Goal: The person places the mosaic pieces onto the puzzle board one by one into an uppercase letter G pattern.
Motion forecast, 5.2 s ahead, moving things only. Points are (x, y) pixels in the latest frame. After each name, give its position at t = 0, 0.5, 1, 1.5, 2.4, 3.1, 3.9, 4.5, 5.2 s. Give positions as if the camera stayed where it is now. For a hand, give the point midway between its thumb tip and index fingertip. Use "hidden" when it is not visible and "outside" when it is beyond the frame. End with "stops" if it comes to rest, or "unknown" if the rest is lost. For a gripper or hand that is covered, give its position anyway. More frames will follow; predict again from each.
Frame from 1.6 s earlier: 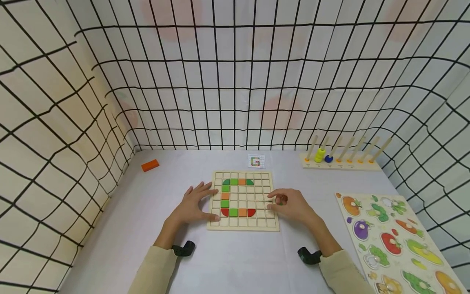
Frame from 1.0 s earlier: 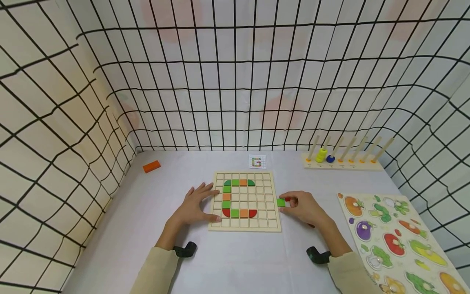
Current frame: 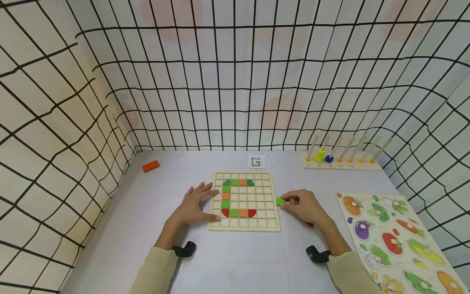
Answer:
light green square tile: (281, 201) (271, 201) (258, 203) (252, 203) stops
right hand: (284, 202) (274, 203) (260, 204) (256, 205) (262, 200) (290, 194) (290, 196) stops

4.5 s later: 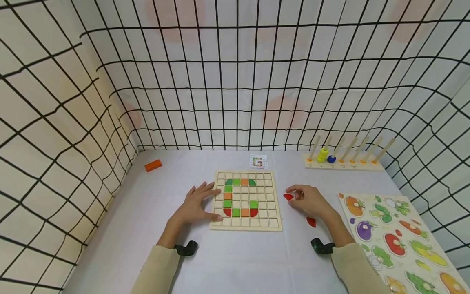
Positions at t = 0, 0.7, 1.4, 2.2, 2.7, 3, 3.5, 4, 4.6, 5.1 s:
red quarter-circle tile: (289, 197) (287, 196) (274, 193) (256, 194) (253, 195) stops
right hand: (291, 196) (289, 197) (276, 195) (257, 196) (256, 197) (255, 197) (263, 193) (291, 198) (317, 212) (311, 217)

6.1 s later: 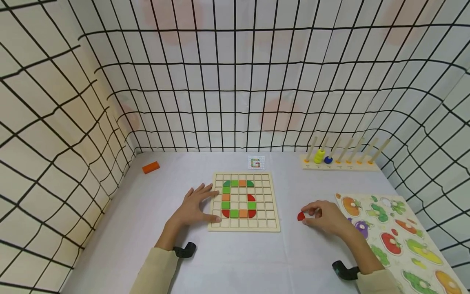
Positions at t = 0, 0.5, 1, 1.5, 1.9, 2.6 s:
red quarter-circle tile: (301, 216) (299, 213) (288, 202) (270, 195) (254, 195) (243, 197)
right hand: (304, 216) (303, 213) (294, 203) (275, 197) (259, 197) (247, 198)

